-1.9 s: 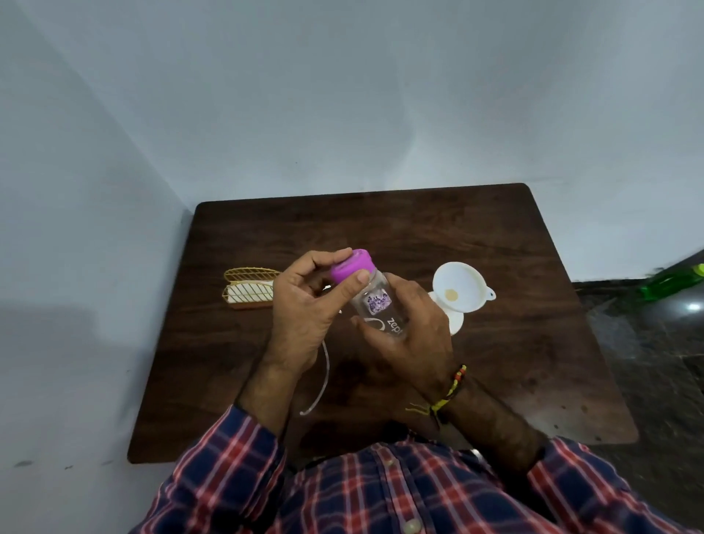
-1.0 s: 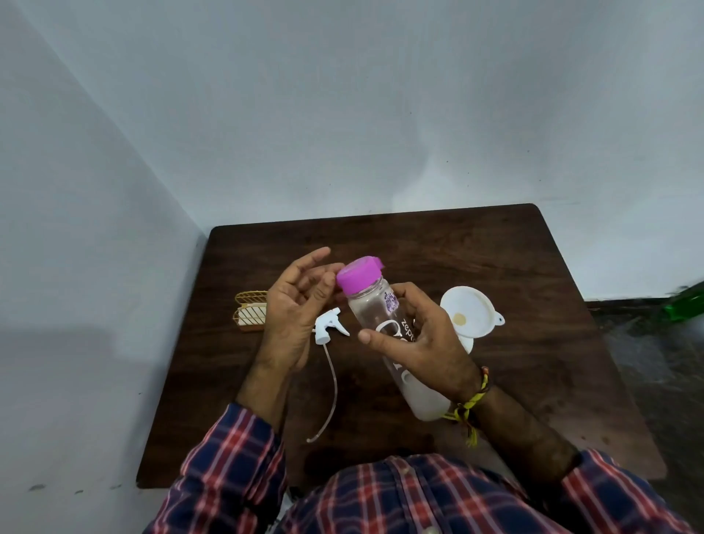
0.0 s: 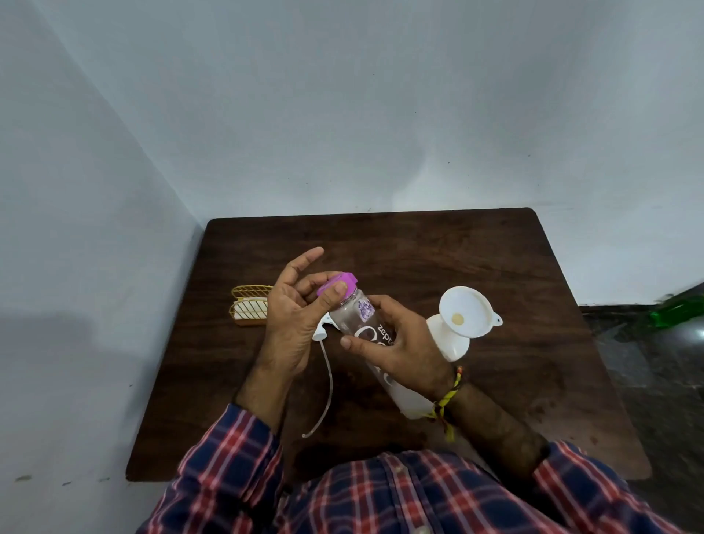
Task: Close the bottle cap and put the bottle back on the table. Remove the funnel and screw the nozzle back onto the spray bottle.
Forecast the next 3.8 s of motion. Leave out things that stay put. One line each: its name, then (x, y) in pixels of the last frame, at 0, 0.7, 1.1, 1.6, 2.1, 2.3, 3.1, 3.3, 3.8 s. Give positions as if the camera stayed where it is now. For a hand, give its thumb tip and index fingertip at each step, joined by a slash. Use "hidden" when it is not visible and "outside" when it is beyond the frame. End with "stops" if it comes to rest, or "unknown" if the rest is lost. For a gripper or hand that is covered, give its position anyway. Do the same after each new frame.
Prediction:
clear water bottle: (376, 346) (376, 341) (337, 286) (282, 221) stops
purple bottle cap: (337, 287) (358, 305) (324, 253) (271, 192) (272, 187) stops
left hand: (343, 285)/(321, 249) (309, 364)/(285, 352) (293, 379)/(249, 337) (293, 380)/(251, 339) (292, 382)/(251, 341) (291, 381)/(249, 339) (321, 349)/(313, 327) (395, 357)/(380, 314) (462, 352)/(445, 321)
right hand: (343, 339)/(355, 301) (355, 347)/(375, 312) (321, 291)/(340, 262) (267, 223)/(288, 206) (264, 219)/(287, 205) (268, 223)/(296, 202) (393, 286)/(403, 279) (435, 326)/(469, 269) (453, 331)/(468, 282)

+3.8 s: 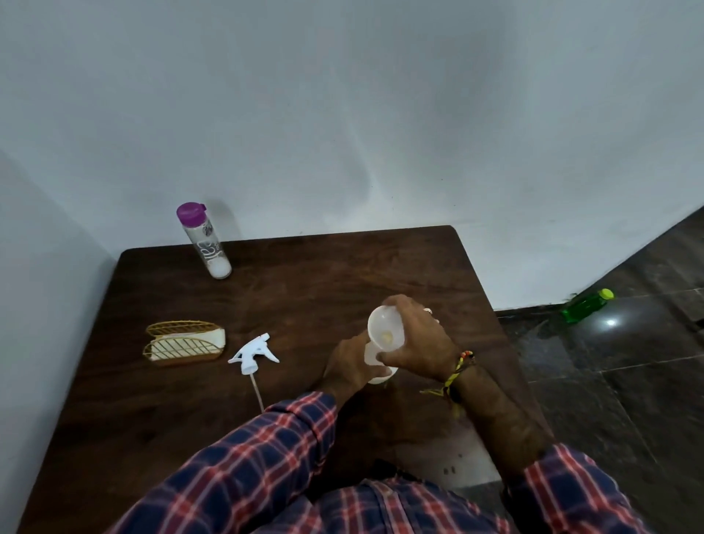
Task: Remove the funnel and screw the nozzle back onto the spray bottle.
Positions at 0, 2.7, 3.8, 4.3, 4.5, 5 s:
white funnel: (389, 327) (287, 258) stops
white spray nozzle with tube: (253, 350) (253, 350) (315, 241) (472, 241) (491, 242) (488, 258)
left hand: (392, 371)/(376, 341) (223, 413)/(210, 376) (254, 361)/(262, 353) (363, 329)/(365, 315) (379, 316)/(380, 303) (382, 331)/(385, 318)
right hand: (377, 353)/(389, 302) (265, 281)/(276, 284) (301, 263)/(322, 256) (460, 248)/(466, 250) (484, 249)/(488, 251) (480, 270)/(487, 268)

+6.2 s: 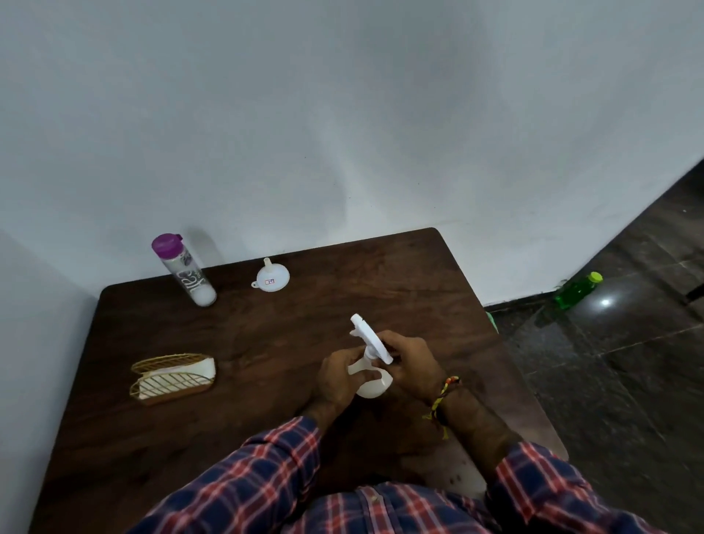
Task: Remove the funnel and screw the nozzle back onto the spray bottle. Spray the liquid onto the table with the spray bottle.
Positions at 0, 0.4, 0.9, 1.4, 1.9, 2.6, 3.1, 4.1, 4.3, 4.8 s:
white spray nozzle with tube: (371, 339) (374, 338) (375, 340) (374, 344) (377, 347) (379, 357) (379, 352) (387, 342) (396, 347) (339, 360)
translucent white spray bottle: (372, 379) (368, 380) (368, 384) (371, 382) (370, 380) (368, 386) (373, 381) (381, 389) (390, 398) (393, 423)
left hand: (382, 371)/(374, 356) (381, 363)/(375, 351) (382, 362)/(378, 352) (377, 389)/(368, 353) (394, 382)/(380, 357) (397, 391)/(379, 366) (395, 380)/(385, 370) (347, 396)/(339, 380) (315, 407)/(298, 384) (283, 430)/(266, 385)
right hand: (371, 357)/(369, 345) (367, 360)/(369, 335) (367, 357)/(380, 350) (375, 364)/(368, 352) (374, 371)/(375, 345) (376, 371)/(380, 359) (377, 366)/(387, 362) (368, 349)/(368, 335) (375, 350)/(373, 339) (318, 369)/(333, 372)

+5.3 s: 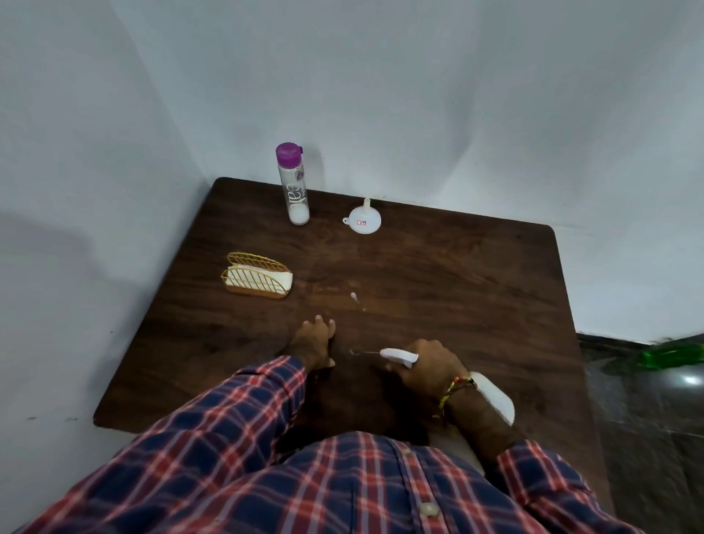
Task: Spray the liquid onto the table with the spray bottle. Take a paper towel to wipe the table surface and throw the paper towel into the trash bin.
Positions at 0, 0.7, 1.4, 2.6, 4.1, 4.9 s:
white spray nozzle with tube: (399, 356) (446, 368) (466, 368) (434, 177) (444, 181) (444, 181)
translucent white spray bottle: (491, 401) (536, 430) (542, 452) (417, 221) (429, 215) (429, 215)
left hand: (332, 361)/(330, 316) (355, 362)/(343, 323) (363, 346)/(340, 308) (344, 333)/(329, 312) (346, 339)/(331, 318) (279, 352)/(257, 319)
right hand: (387, 362)/(403, 361) (431, 374)/(439, 370) (448, 368)/(473, 378) (419, 204)/(434, 203) (456, 218)/(461, 205) (380, 324)/(378, 326)

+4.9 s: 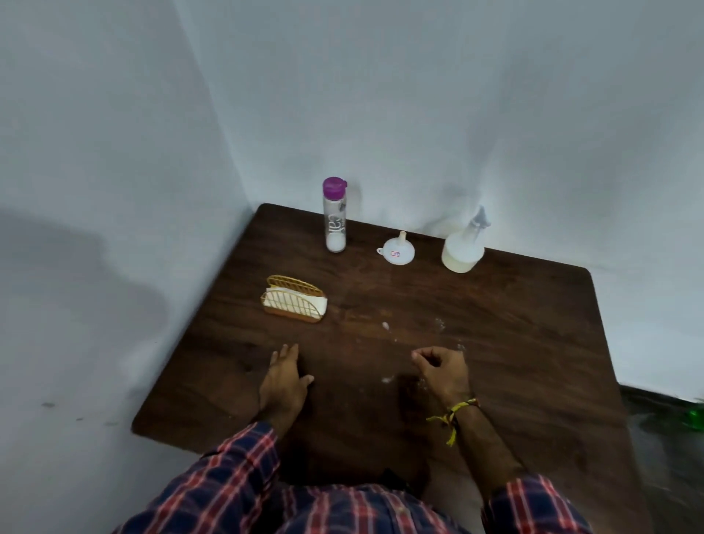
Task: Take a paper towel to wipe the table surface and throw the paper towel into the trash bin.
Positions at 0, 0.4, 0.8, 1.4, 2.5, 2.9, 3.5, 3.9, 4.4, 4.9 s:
white paper towel: (296, 301) (296, 301) (296, 301) (289, 296) (327, 285) (392, 314) (401, 285) (402, 309) (407, 320) (397, 331)
left hand: (310, 376)/(292, 341) (292, 389)/(271, 338) (291, 390)/(272, 341) (291, 388)/(274, 340) (287, 387)/(272, 338) (351, 350)/(345, 327) (351, 350)/(341, 325) (350, 374)/(338, 331) (351, 374)/(338, 332) (321, 359)/(324, 334)
right hand: (413, 356)/(411, 358) (337, 312)/(336, 312) (315, 297)/(323, 297) (313, 296)/(314, 293) (345, 270)/(348, 266) (416, 301)/(417, 296) (420, 273)/(421, 268) (390, 319)/(401, 300) (389, 331)/(404, 314) (375, 343)/(393, 325)

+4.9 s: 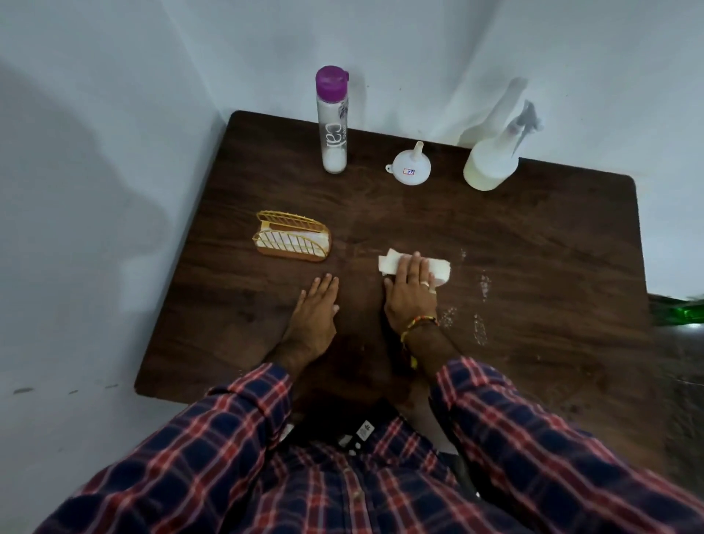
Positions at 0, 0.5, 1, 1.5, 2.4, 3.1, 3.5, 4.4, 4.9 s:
white paper towel: (415, 266) (380, 306) (368, 375) (413, 382) (448, 312) (429, 246) (457, 246) (451, 350) (501, 400)
left hand: (332, 303)/(332, 274) (313, 333)/(328, 297) (331, 361)/(335, 327) (333, 372)/(338, 338) (358, 313)/(363, 283) (381, 291)/(380, 285) (406, 289)/(402, 263) (412, 342)/(417, 309) (427, 368)/(446, 339)
right hand: (392, 282)/(410, 258) (355, 327)/(374, 299) (347, 415)/(359, 383) (396, 414)/(406, 378) (417, 328)/(441, 303) (403, 268)/(419, 242) (432, 268)/(447, 243) (420, 379)/(437, 344) (467, 413)/(487, 388)

